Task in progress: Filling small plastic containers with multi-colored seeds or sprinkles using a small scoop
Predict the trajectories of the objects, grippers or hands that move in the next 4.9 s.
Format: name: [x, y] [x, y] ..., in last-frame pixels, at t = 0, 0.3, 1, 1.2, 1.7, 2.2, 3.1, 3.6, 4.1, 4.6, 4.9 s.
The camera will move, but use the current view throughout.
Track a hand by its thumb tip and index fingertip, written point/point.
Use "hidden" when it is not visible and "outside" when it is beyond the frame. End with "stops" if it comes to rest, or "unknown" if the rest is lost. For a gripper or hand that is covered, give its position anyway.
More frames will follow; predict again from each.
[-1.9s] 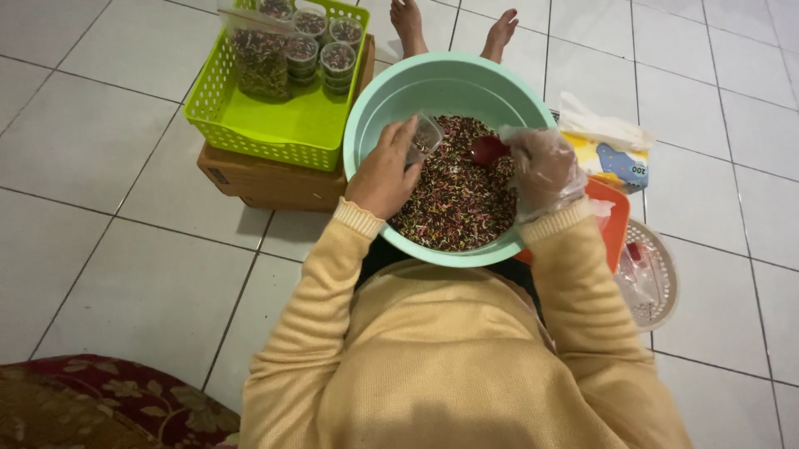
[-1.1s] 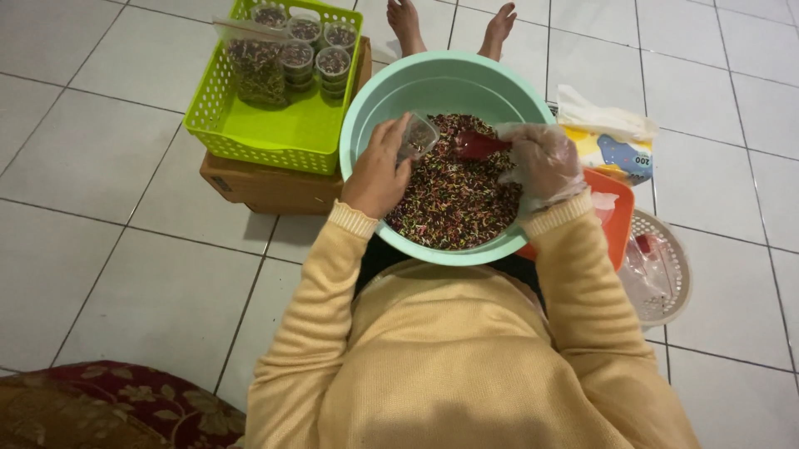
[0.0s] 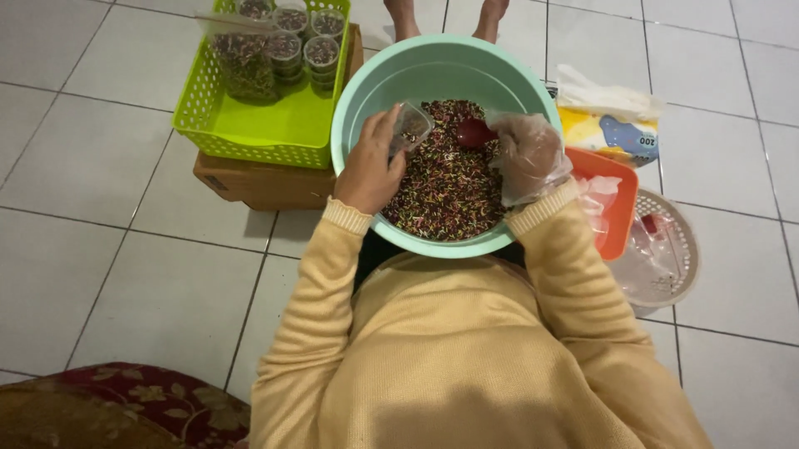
dark red scoop: [478, 133] [478, 136] [474, 133] [471, 130] [470, 95] [468, 120] [431, 99] [466, 135] [474, 125] [447, 96] [465, 135]
right hand: [500, 133]/[489, 127] [497, 125]/[488, 122] [489, 126]/[479, 122] [493, 120]/[474, 115] [502, 100]/[481, 92] [487, 106]/[471, 98] [471, 93]/[457, 92] [491, 128]/[475, 134] [492, 119]/[476, 110] [481, 99]/[467, 94] [486, 130]/[468, 122]

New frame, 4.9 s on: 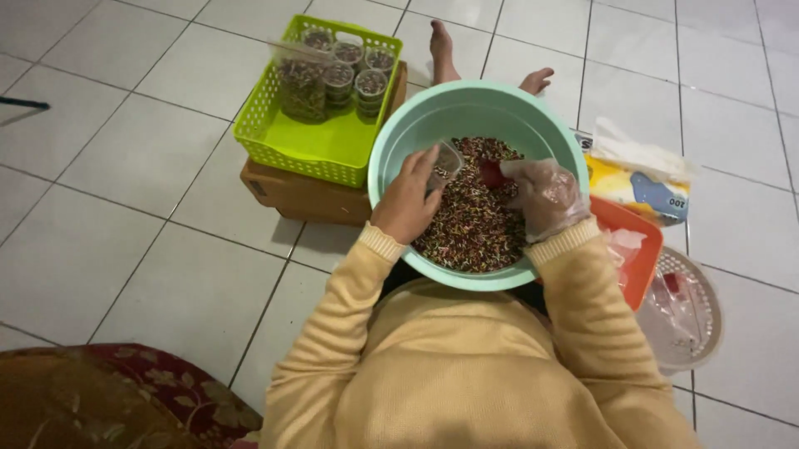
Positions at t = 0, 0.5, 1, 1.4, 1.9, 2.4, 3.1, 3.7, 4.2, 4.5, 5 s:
dark red scoop: [494, 175] [505, 156] [502, 158] [495, 162] [498, 154] [496, 167] [471, 140] [485, 178] [494, 138] [478, 136] [488, 174]
left hand: [438, 192]/[435, 144] [437, 191]/[435, 143] [433, 184]/[429, 138] [427, 182]/[422, 134] [429, 186]/[424, 141] stops
right hand: [516, 173]/[499, 163] [526, 160]/[512, 152] [512, 131]/[535, 108] [499, 92]/[566, 64] [505, 133]/[545, 102] [512, 159]/[502, 155] [503, 139]/[496, 133] [521, 157]/[510, 159] [535, 141]/[518, 137] [513, 150]/[505, 136] [512, 165]/[502, 161]

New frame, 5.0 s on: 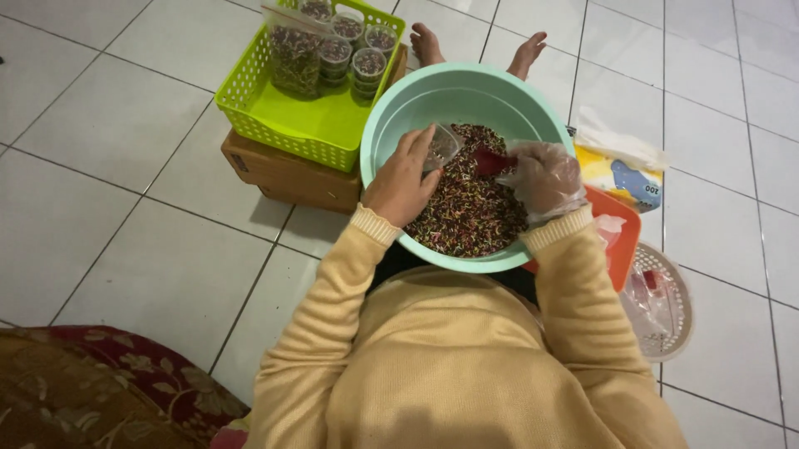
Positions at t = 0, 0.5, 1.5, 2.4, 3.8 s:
dark red scoop: [492, 162] [485, 129] [499, 150] [491, 158] [494, 142]
right hand: [517, 154]/[508, 150] [524, 135]/[506, 124] [523, 141]/[509, 136] [517, 151]/[503, 150] [540, 128]/[521, 136]

